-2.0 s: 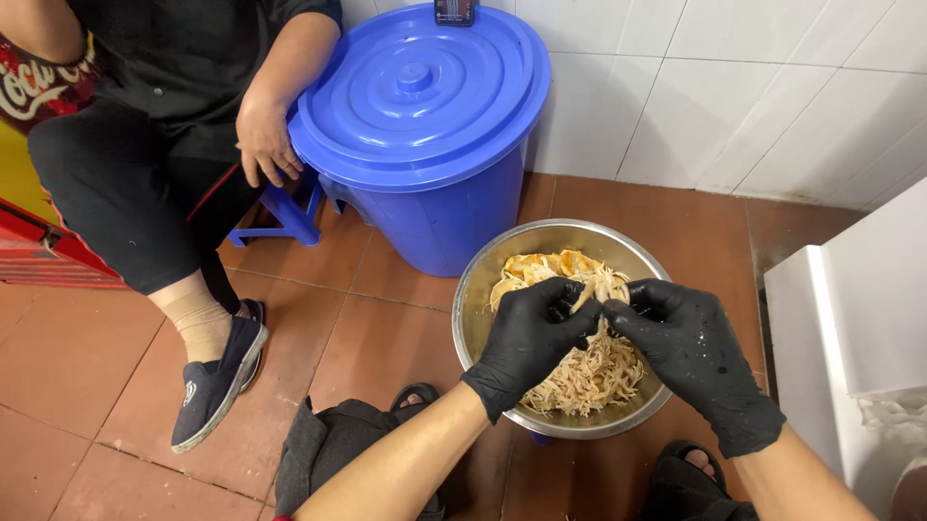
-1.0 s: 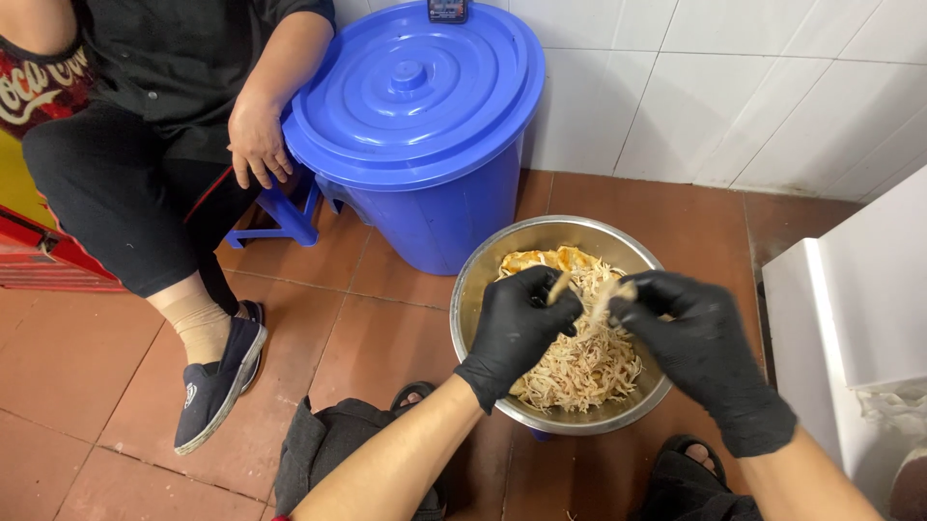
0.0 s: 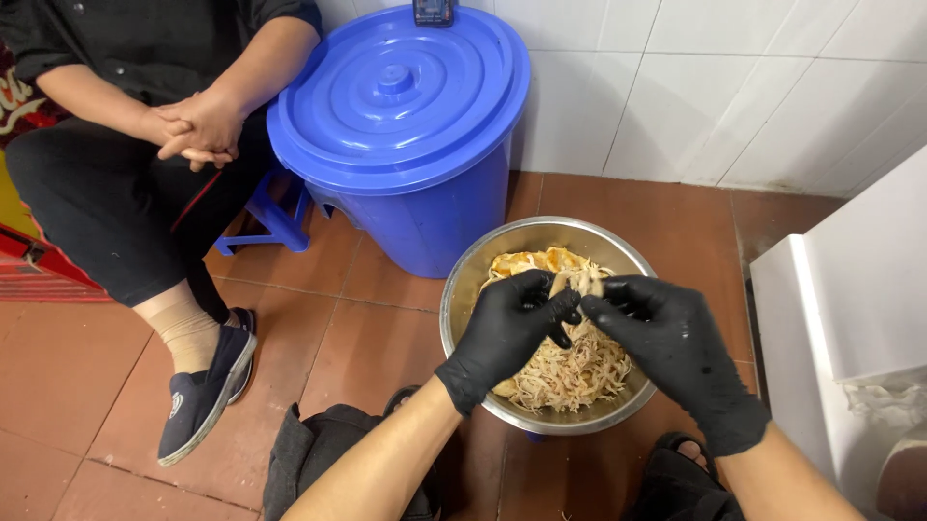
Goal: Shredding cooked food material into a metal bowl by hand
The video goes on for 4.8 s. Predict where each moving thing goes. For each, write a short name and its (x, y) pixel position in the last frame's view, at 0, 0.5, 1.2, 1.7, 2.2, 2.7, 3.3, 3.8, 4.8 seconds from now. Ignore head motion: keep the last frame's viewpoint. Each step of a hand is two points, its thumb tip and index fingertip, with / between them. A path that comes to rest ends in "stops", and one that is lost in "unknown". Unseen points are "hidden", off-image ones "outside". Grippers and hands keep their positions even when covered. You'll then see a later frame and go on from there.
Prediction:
small strip of cooked chicken: (577, 285) (580, 284) (584, 290) (546, 301) (566, 288) (562, 298) (540, 295) (526, 281) (576, 287)
left hand: (582, 296)/(575, 302) (567, 297)/(568, 301) (552, 281)/(550, 290) (560, 303)/(550, 303) (567, 290)/(556, 290) (569, 302)/(552, 302) (564, 292)/(562, 290) (543, 284)/(542, 279) (569, 295)/(564, 282)
right hand: (579, 309)/(590, 303) (602, 286)/(608, 290) (578, 301)/(582, 307) (560, 307)/(573, 315) (594, 294)/(577, 296) (576, 303)/(574, 299) (585, 303)/(584, 304) (597, 304)/(595, 298) (580, 291)/(584, 294)

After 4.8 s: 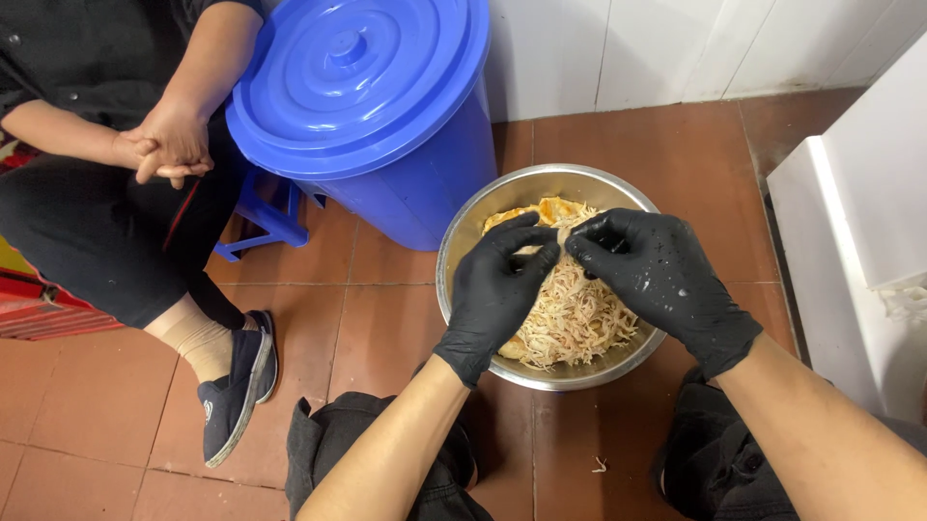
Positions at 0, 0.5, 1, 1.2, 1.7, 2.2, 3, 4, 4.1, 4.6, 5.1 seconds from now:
small strip of cooked chicken: (562, 237) (557, 234) (564, 239) (563, 248) (551, 242) (566, 239) (591, 212) (566, 233) (558, 236) (571, 248) (559, 254)
left hand: (556, 247)/(549, 235) (551, 236)/(554, 230) (559, 247)/(553, 243) (565, 260)/(553, 254) (520, 250)/(522, 251) (550, 255)/(546, 256) (530, 238)/(526, 239) (551, 263)/(546, 265) (557, 256)/(552, 261) (552, 262)/(550, 247) (558, 259)/(543, 254)
right hand: (565, 241)/(571, 243) (557, 250)/(562, 247) (568, 253)/(566, 245) (563, 256)/(570, 252) (601, 233)/(599, 228) (583, 247)/(575, 240) (602, 231)/(600, 219) (585, 241)/(581, 225) (575, 253)/(569, 236) (600, 246)/(596, 237) (562, 256)/(560, 257)

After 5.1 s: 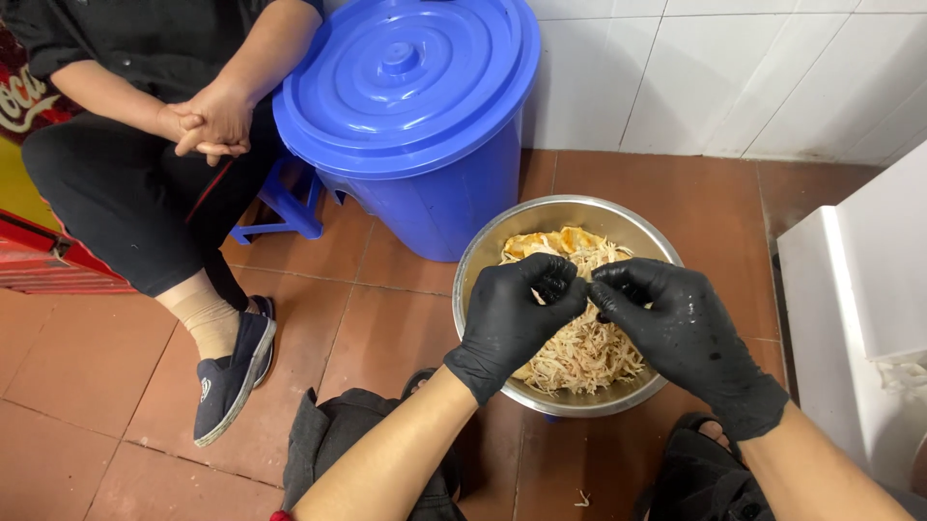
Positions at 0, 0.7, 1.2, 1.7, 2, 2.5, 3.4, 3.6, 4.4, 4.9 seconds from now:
large chunk of cooked chicken: hidden hidden (523, 304) (580, 282) (584, 269) (594, 264) (587, 274) (593, 269) (550, 252) (581, 266)
left hand: (587, 285)/(573, 278) (597, 276)/(584, 288) (531, 327)/(527, 291) (588, 295)/(570, 289) (589, 284)/(562, 286) (558, 241)/(582, 263) (581, 297)/(577, 262) (575, 287)/(573, 263) (555, 259)/(553, 250) (577, 276)/(576, 220)
right hand: (591, 282)/(588, 284) (628, 275)/(638, 284) (624, 283)/(634, 285) (586, 299)/(597, 284) (582, 280)/(603, 272) (617, 278)/(611, 250) (580, 281)/(599, 285) (592, 286)/(594, 291) (599, 273)/(606, 273) (601, 268)/(596, 283)

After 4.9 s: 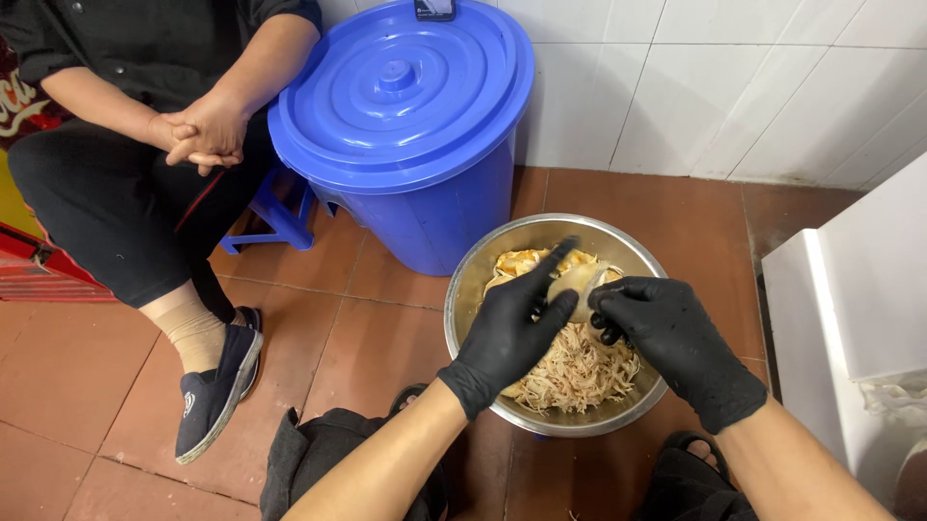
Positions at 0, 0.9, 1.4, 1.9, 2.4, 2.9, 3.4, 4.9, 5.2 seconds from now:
large chunk of cooked chicken: (575, 287) (567, 294) (572, 274) (580, 281) (576, 290) (577, 283) (520, 267) (543, 290) (549, 292)
left hand: (572, 297)/(571, 241) (562, 264)/(582, 285) (567, 281)/(565, 278) (575, 289)/(564, 298) (570, 293)/(560, 298) (583, 296)/(574, 292) (530, 280)/(539, 273) (573, 301)/(561, 287) (587, 302)/(577, 292)
right hand: (595, 289)/(590, 304) (583, 301)/(584, 291) (593, 295)/(594, 287) (592, 297)/(599, 288) (585, 305)/(594, 303) (594, 294)/(596, 298) (616, 294)/(610, 280) (581, 304)/(576, 303) (598, 292)/(593, 295)

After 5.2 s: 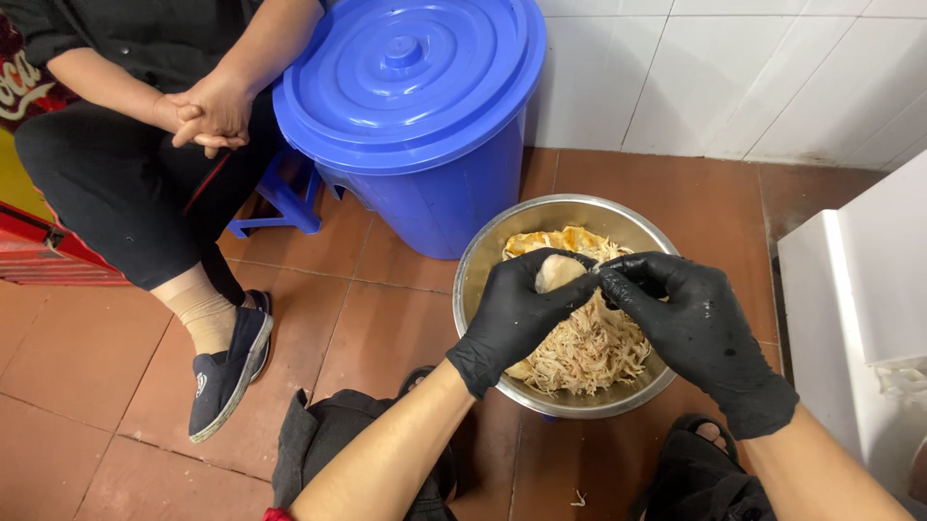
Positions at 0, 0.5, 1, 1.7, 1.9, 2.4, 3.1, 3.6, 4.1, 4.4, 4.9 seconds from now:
large chunk of cooked chicken: (559, 274) (531, 261) (598, 267) (598, 284) (593, 275) (560, 262) (602, 264) (582, 255) (603, 267) (600, 269) (615, 261)
left hand: (598, 283)/(588, 274) (555, 262)/(559, 264) (591, 275)/(588, 257) (586, 279)/(582, 278) (576, 258)/(583, 272) (541, 256)/(547, 277) (591, 275)/(587, 285) (576, 269)/(560, 282) (599, 282)/(585, 283) (595, 281)/(583, 285) (583, 264)/(574, 255)
right hand: (609, 273)/(604, 276) (616, 287)/(616, 286) (594, 273)/(605, 271) (612, 283)/(611, 305) (615, 271)/(601, 289) (607, 275)/(604, 279) (611, 286)/(604, 291) (647, 264)/(636, 250) (594, 284)/(618, 285) (598, 275)/(604, 294) (622, 268)/(619, 263)

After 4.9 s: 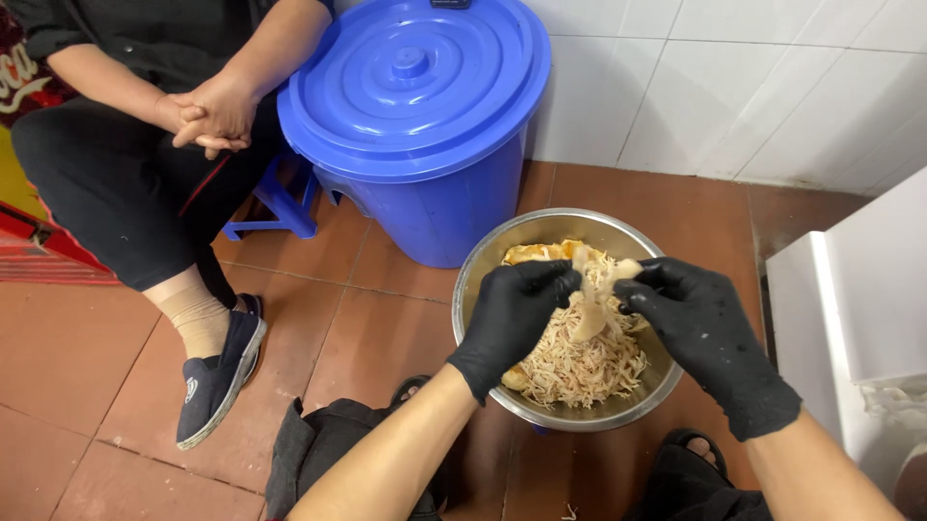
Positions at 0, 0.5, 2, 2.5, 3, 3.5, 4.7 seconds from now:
large chunk of cooked chicken: (616, 276) (613, 291) (642, 284) (652, 281) (636, 300) (625, 300) (657, 282)
left hand: (584, 279)/(575, 269) (599, 307)/(586, 302) (591, 294)/(579, 286) (602, 295)/(591, 292) (601, 306)/(593, 302) (592, 298)/(583, 296) (569, 280)/(566, 283)
right hand: (622, 284)/(619, 278) (604, 298)/(607, 304) (619, 291)/(617, 291) (631, 276)/(631, 279) (602, 300)/(616, 294) (594, 299)/(608, 295) (628, 273)/(627, 278)

